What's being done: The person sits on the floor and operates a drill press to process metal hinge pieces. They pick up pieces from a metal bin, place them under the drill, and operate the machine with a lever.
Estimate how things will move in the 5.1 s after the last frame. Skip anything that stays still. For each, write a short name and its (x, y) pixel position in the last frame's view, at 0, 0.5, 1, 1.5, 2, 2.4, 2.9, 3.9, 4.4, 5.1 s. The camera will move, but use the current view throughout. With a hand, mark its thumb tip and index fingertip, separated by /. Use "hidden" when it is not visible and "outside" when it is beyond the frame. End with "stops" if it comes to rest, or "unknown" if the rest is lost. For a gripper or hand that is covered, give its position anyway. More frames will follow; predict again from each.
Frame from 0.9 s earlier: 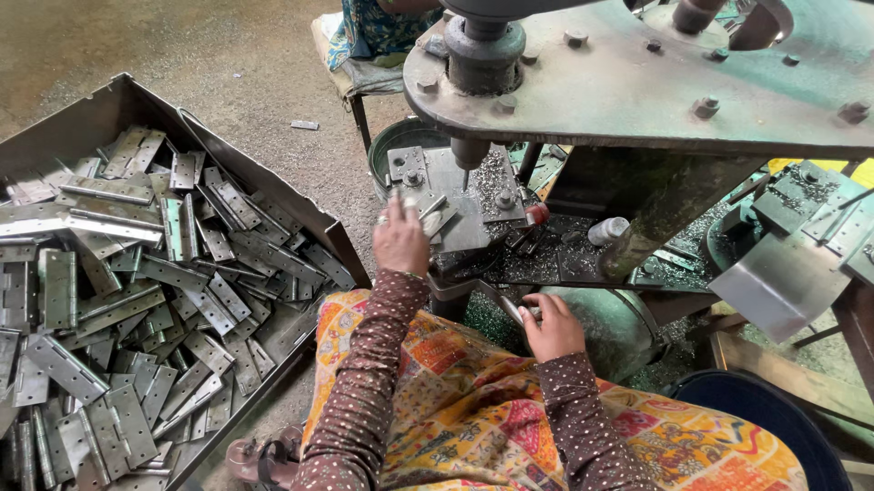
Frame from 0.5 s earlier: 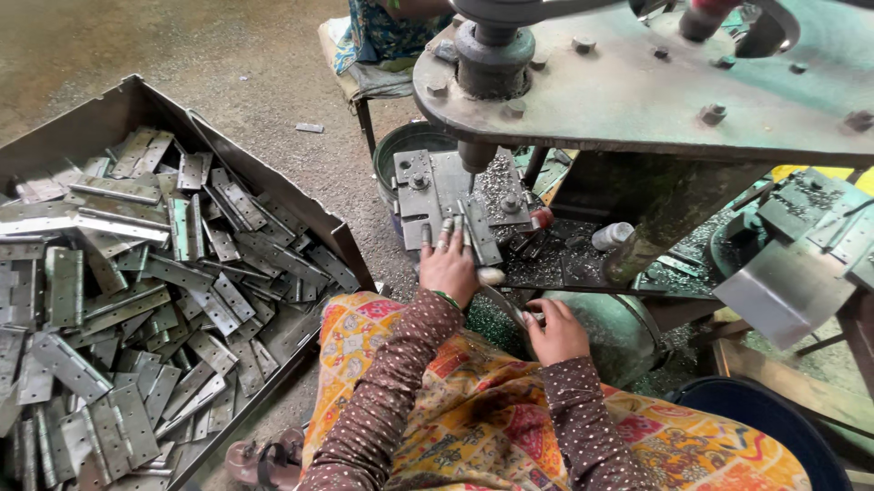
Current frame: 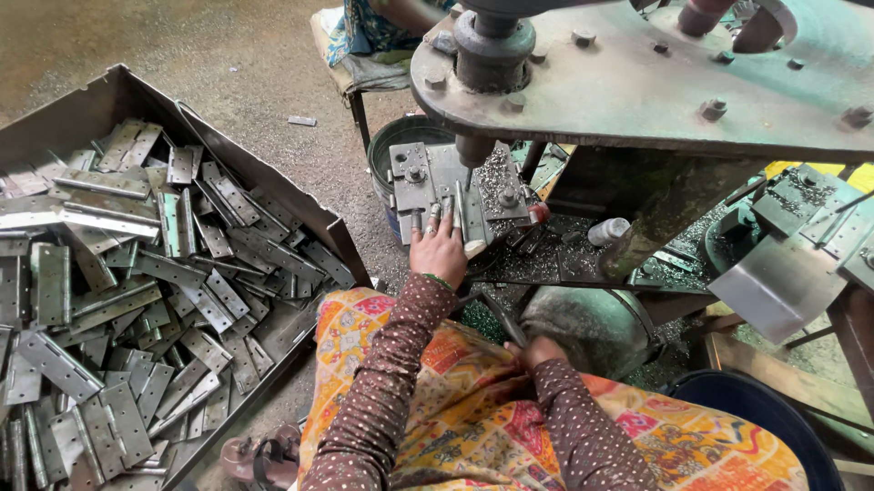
steel hinge with holes: (464, 214) (454, 201) (452, 197) (458, 172) (441, 161) (438, 168) stops
steel hinge with holes: hidden hidden hidden hidden hidden hidden (224, 310) (254, 296) (454, 209) (458, 215)
bent metal drill press lever: (504, 319) (509, 302) (501, 319) (510, 317) (500, 318) (514, 310) (513, 304) (497, 306) (502, 305) (508, 310)
left hand: (455, 242)/(453, 228) (454, 230)/(452, 221) (455, 228)/(454, 215) (463, 224)/(460, 219) (441, 207)/(442, 200) (417, 240)/(415, 229) (240, 315)/(221, 311) (251, 303)/(234, 295) (470, 247)/(471, 217) (472, 237)/(457, 212)
right hand: (507, 341)/(521, 336) (516, 330)/(535, 324) (508, 342)/(524, 334) (512, 346)/(524, 337) (501, 337)/(518, 331) (515, 333)/(532, 322) (518, 326)/(536, 314) (501, 326)/(516, 312) (506, 324)/(523, 309) (511, 330)/(529, 322)

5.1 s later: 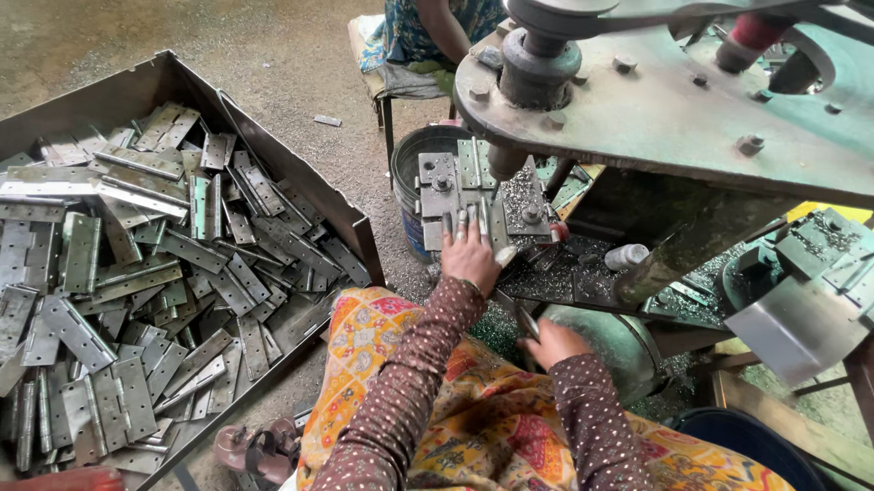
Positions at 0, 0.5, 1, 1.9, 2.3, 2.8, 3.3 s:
steel hinge with holes: (483, 220) (479, 221) (481, 212) (483, 210) (480, 192) (481, 178) (476, 178)
bent metal drill press lever: (523, 318) (523, 313) (517, 327) (523, 335) (518, 339) (528, 321) (523, 316)
left hand: (496, 242)/(482, 216) (493, 241)/(475, 224) (484, 238)/(474, 225) (484, 240)/(479, 229) (483, 231)/(480, 231) (481, 218)/(479, 219) (476, 216)/(471, 217)
right hand: (525, 339)/(543, 332) (520, 332)/(543, 329) (517, 354)/(529, 349) (529, 356)/(542, 350) (526, 367)/(533, 353) (530, 349)/(547, 344) (523, 343)/(544, 337)

